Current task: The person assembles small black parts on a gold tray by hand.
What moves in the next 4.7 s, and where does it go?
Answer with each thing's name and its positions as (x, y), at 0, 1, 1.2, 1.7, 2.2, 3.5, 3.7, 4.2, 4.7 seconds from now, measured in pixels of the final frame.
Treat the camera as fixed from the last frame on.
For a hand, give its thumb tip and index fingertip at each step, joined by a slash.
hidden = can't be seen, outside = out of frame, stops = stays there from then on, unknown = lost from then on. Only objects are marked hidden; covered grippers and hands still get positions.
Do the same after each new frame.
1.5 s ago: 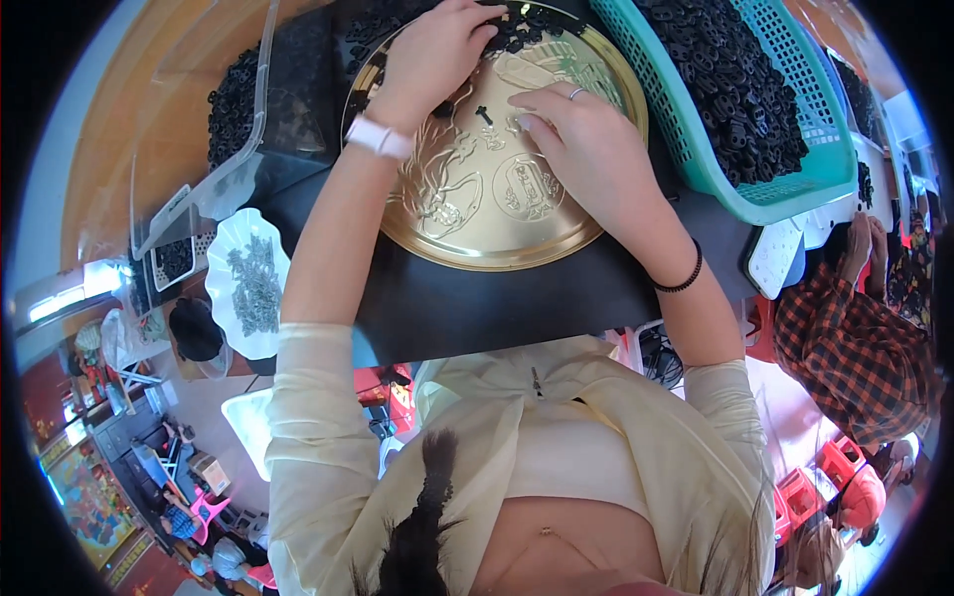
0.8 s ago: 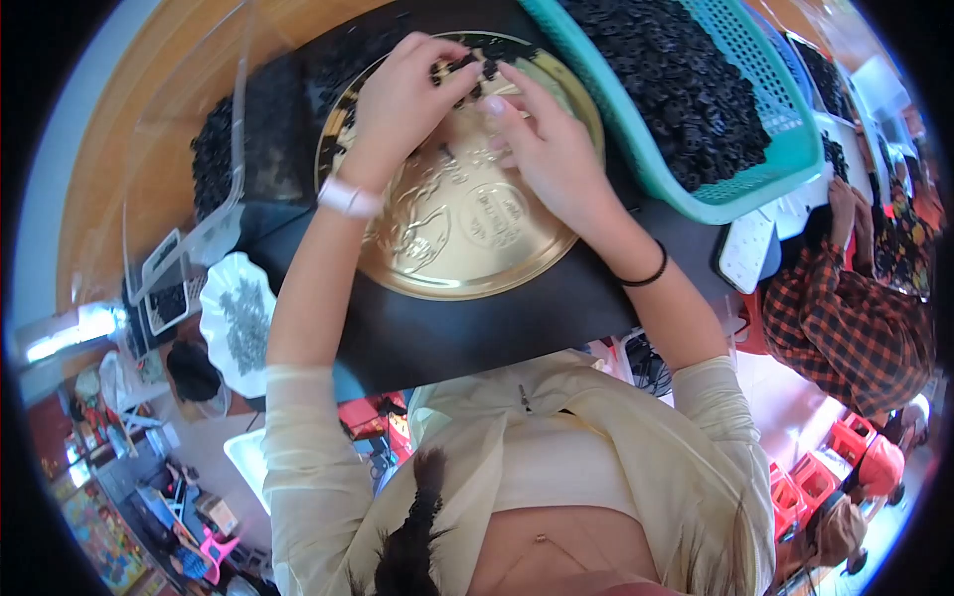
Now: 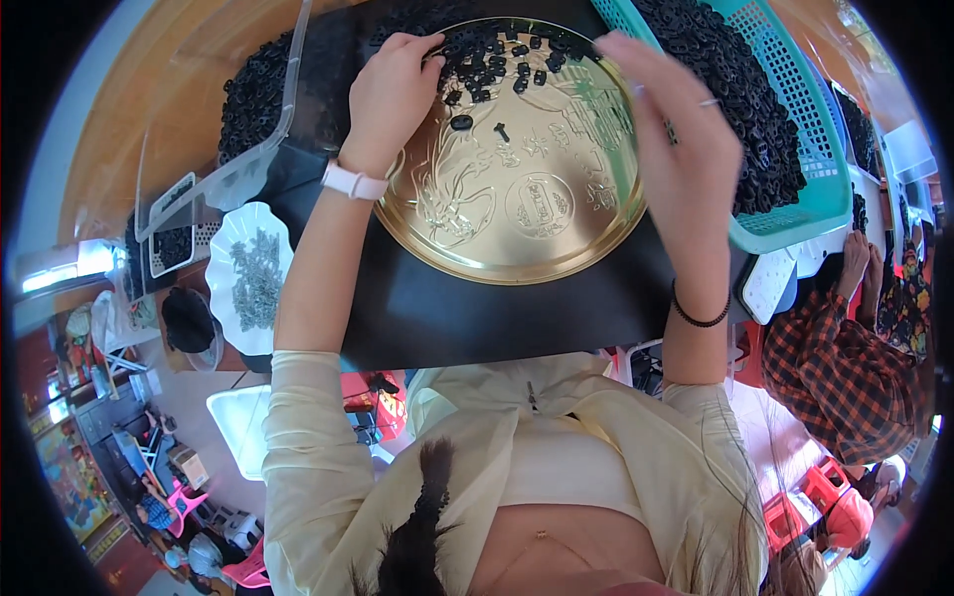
black oval plastic shell: (480, 95) (480, 95) (480, 95) (480, 95) (480, 95) (480, 95) (480, 95) (472, 120) (484, 123)
small black plastic insert: hidden (538, 88) (533, 89) (522, 97) (517, 109) (485, 162) (485, 176) (514, 124) (509, 130)
small black plastic insert: hidden (453, 97) (448, 96) (438, 131) (443, 138) stops
left hand: (439, 59)/(440, 44) (442, 100)/(446, 87) (444, 101)/(444, 80) (435, 142)/(436, 117) (430, 224)/(438, 208) (468, 172)/(444, 149) (474, 190)/(456, 166) (469, 140)/(467, 117) (469, 144)/(472, 116)
right hand: (643, 87)/(617, 49) (541, 106)/(534, 85) (554, 89)/(543, 72) (548, 91)/(529, 84) (528, 107)/(517, 104) (497, 167)/(494, 147) (498, 180)/(493, 166) (526, 129)/(515, 108) (523, 137)/(510, 113)

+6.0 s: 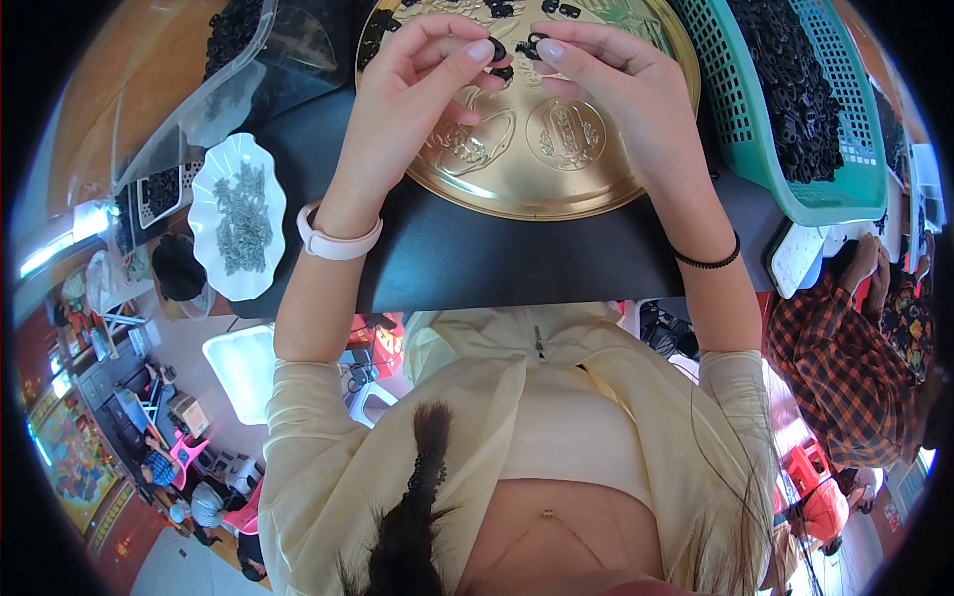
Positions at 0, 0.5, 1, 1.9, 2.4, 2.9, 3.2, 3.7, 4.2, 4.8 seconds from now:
black oval plastic shell: (495, 49) (501, 54) (508, 73) hidden hidden hidden hidden hidden hidden hidden
small black plastic insert: (537, 45) (527, 54) (526, 76) hidden hidden hidden hidden hidden hidden hidden
small black plastic insert: (456, 53) (456, 53) (456, 53) (456, 53) (453, 53) (403, 30) (459, 94) (496, 113) hidden hidden
pinch of tiny metal springs: hidden hidden hidden hidden hidden hidden hidden hidden (245, 195) (290, 145)
left hand: (478, 51)/(484, 35) (489, 62)/(498, 33) (488, 79)/(505, 51) (435, 57)/(438, 47) (450, 57)/(445, 45) (407, 44)/(394, 29) (443, 112)/(437, 102) (301, 170)/(298, 151) (256, 189)/(251, 179) (295, 158)/(294, 146)
right hand: (554, 51)/(537, 30) (547, 62)/(530, 39) (539, 68)/(486, 43) (779, 15)/outside (591, 40)/(578, 17) (505, 147)/(490, 131) (477, 144)/(463, 120) (502, 128)/(494, 121) (584, 38)/(579, 73) (597, 33)/(585, 34)

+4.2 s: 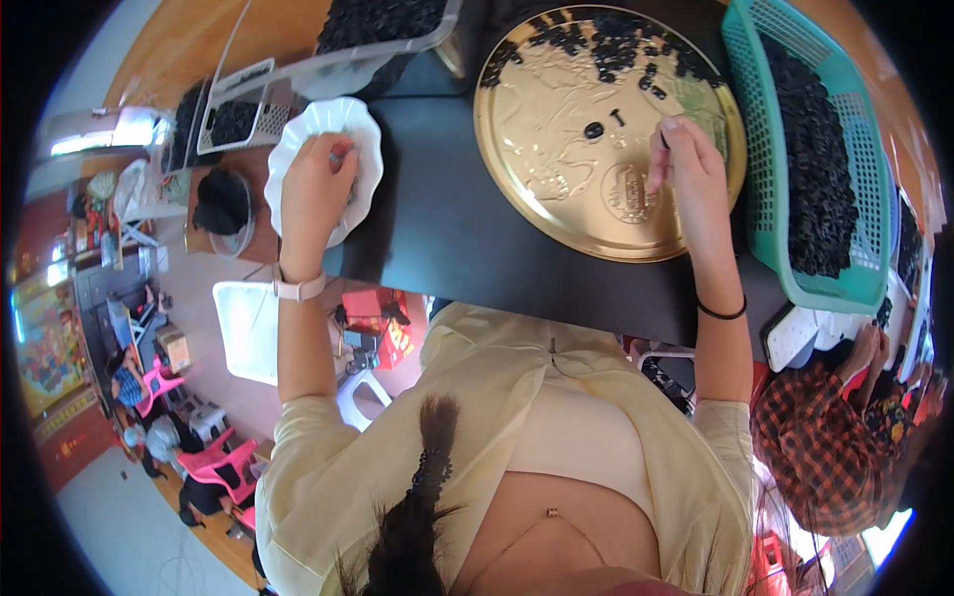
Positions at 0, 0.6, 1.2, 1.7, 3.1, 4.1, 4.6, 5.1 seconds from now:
black oval plastic shell: (593, 131) (593, 131) (593, 131) (593, 131) (593, 131) (613, 121) (611, 127) (611, 131)
small black plastic insert: hidden hidden (640, 121) (592, 118) (603, 174) (632, 139) (623, 138) (623, 140)
pinch of tiny metal springs: (338, 155) (408, 128) (556, 150) stops
left hand: (350, 153)/(347, 143) (409, 140)/(410, 130) (552, 130)/(563, 117) (563, 127)/(570, 116) (582, 173)/(584, 165) (603, 124)/(613, 107) (603, 129)/(612, 117) (603, 135)/(609, 119)
right hand: (668, 122)/(656, 148) (678, 120)/(668, 116) (645, 129)/(645, 122) (591, 131)/(590, 125) (605, 189)/(604, 180) (636, 148)/(626, 141) (631, 152)/(636, 131) (629, 153)/(632, 128)

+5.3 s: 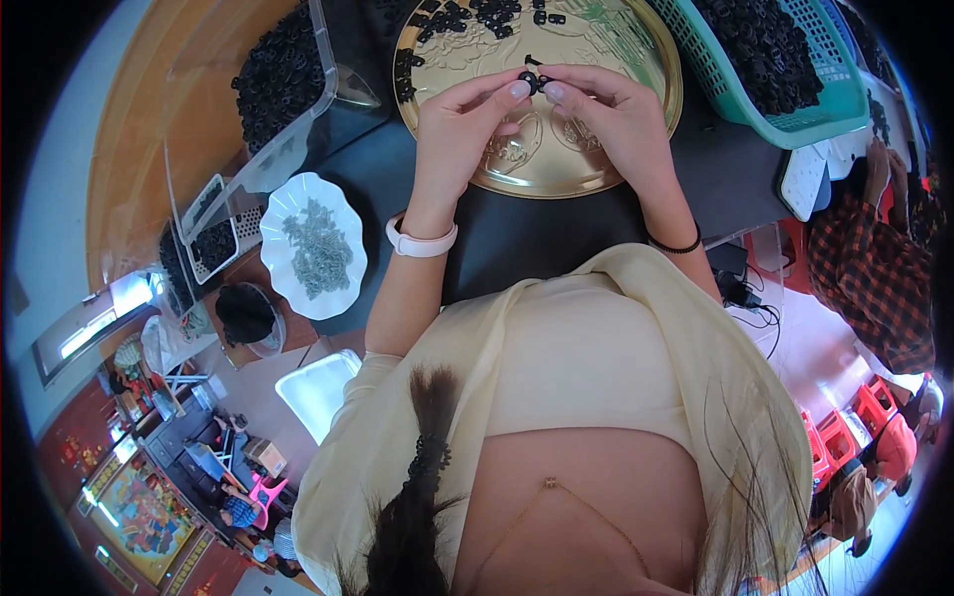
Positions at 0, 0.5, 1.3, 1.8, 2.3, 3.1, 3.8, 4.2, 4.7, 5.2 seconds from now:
black oval plastic shell: (528, 82) (528, 81) (537, 106) (552, 89) hidden hidden hidden hidden hidden hidden
small black plastic insert: (543, 83) (542, 83) (547, 108) (562, 90) hidden hidden hidden hidden hidden hidden
small black plastic insert: (556, 19) (556, 19) (556, 19) (556, 19) (556, 19) (556, 19) (556, 19) (556, 19) (542, 17) (515, 43)
left hand: (520, 89)/(520, 71) (519, 90)/(521, 72) (523, 109)/(534, 94) (536, 96)/(540, 79) (438, 143)/(436, 129) (462, 127)/(465, 111) (473, 125)/(469, 122) (457, 113)/(450, 103) (451, 109)/(447, 101) (471, 93)/(466, 77)
right hand: (555, 95)/(545, 73) (554, 91)/(544, 72) (550, 107)/(521, 82) (568, 98)/(541, 74) (785, 20)/outside (655, 17)/outside outside (616, 10)/outside (557, 19)/(553, 11) (535, 45)/(522, 35)

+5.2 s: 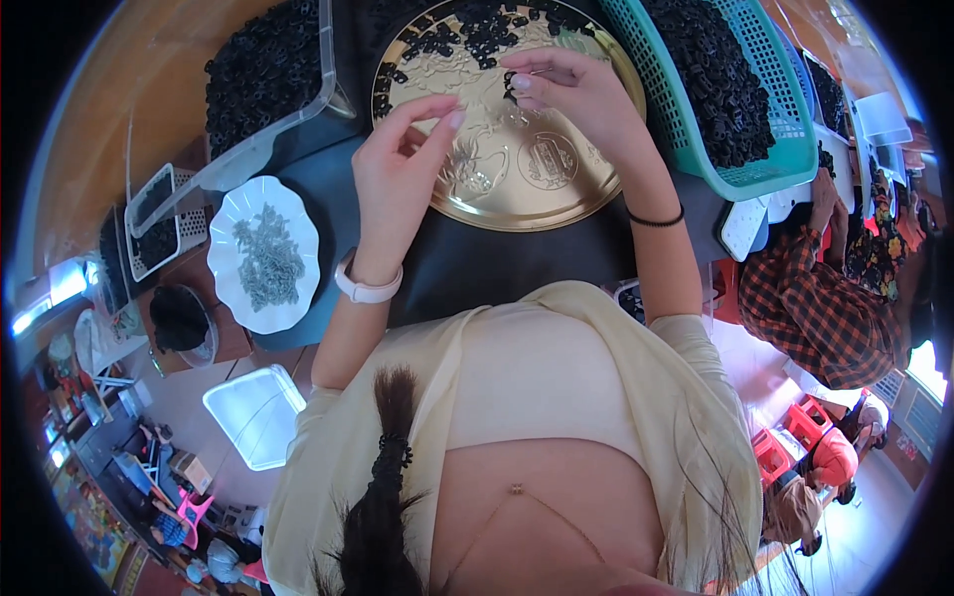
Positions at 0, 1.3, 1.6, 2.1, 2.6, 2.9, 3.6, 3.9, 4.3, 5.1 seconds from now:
small black plastic insert: (510, 80) (579, 84) (596, 83) (574, 91) (562, 100) (554, 103) (549, 106) (554, 115) (557, 126) hidden
black oval plastic shell: hidden hidden (551, 31) (516, 70) (522, 84) (520, 93) (517, 102) (524, 111) (533, 122) hidden
left hand: (453, 120)/(449, 104) (545, 67)/(543, 66) (554, 20)/(556, 12) (508, 84)/(506, 74) (516, 104)/(510, 76) (514, 105)/(511, 82) (510, 107)/(511, 84) (512, 112)/(516, 93) (520, 127)/(528, 111) (249, 41)/(246, 19)
right hand: (521, 82)/(510, 70) (568, 94)/(572, 88) (589, 87)/(586, 73) (567, 98)/(558, 74) (553, 107)/(542, 83) (547, 112)/(537, 87) (544, 115)/(533, 93) (548, 118)/(534, 86) (543, 132)/(513, 95) (762, 101)/(774, 84)

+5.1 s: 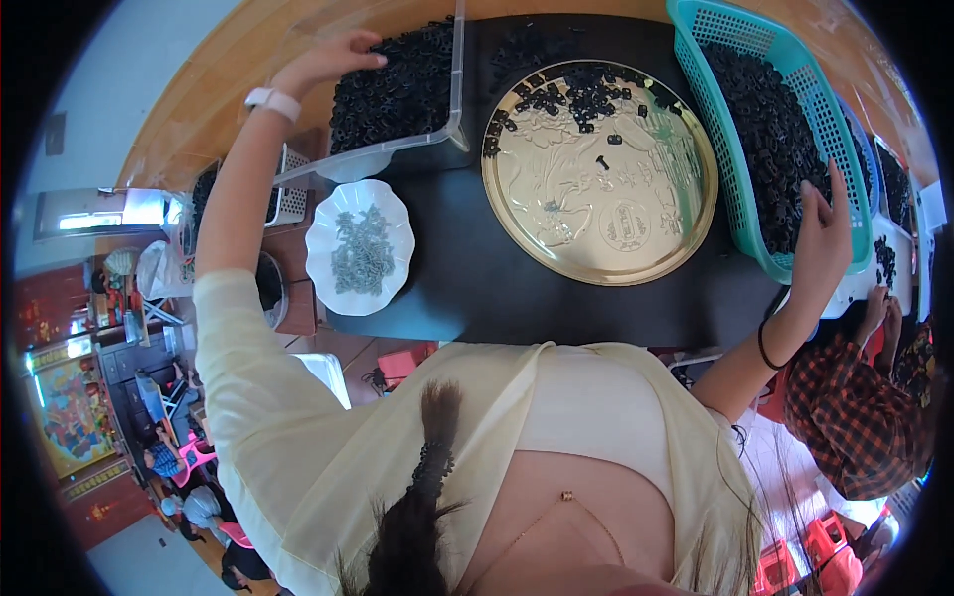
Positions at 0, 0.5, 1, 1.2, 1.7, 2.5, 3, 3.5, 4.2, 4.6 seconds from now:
handful of black plastic parts: hidden (436, 115) (325, 41) (412, 46) (595, 101) (605, 105) stops
small black plastic insert: hidden hidden hidden hidden hidden hidden hidden (587, 126) (585, 131) (579, 148)
left hand: (385, 58)/(383, 37) (430, 143)/(450, 96) (391, 32)/(399, 16) (508, 10)/outside (598, 110)/(608, 95) (581, 58)/(585, 40) (526, 191)/(537, 172) (546, 204)/(541, 192) (559, 165)/(559, 157) (565, 153)/(567, 144)
right hand: (817, 184)/(830, 167) (813, 216)/(818, 198) (816, 231)/(815, 211) (775, 228)/(771, 202) (655, 188)/(649, 170) (519, 134)/(508, 115) (615, 160)/(610, 140) (602, 153)/(596, 140) (587, 141)/(584, 122) (587, 155)/(581, 144)

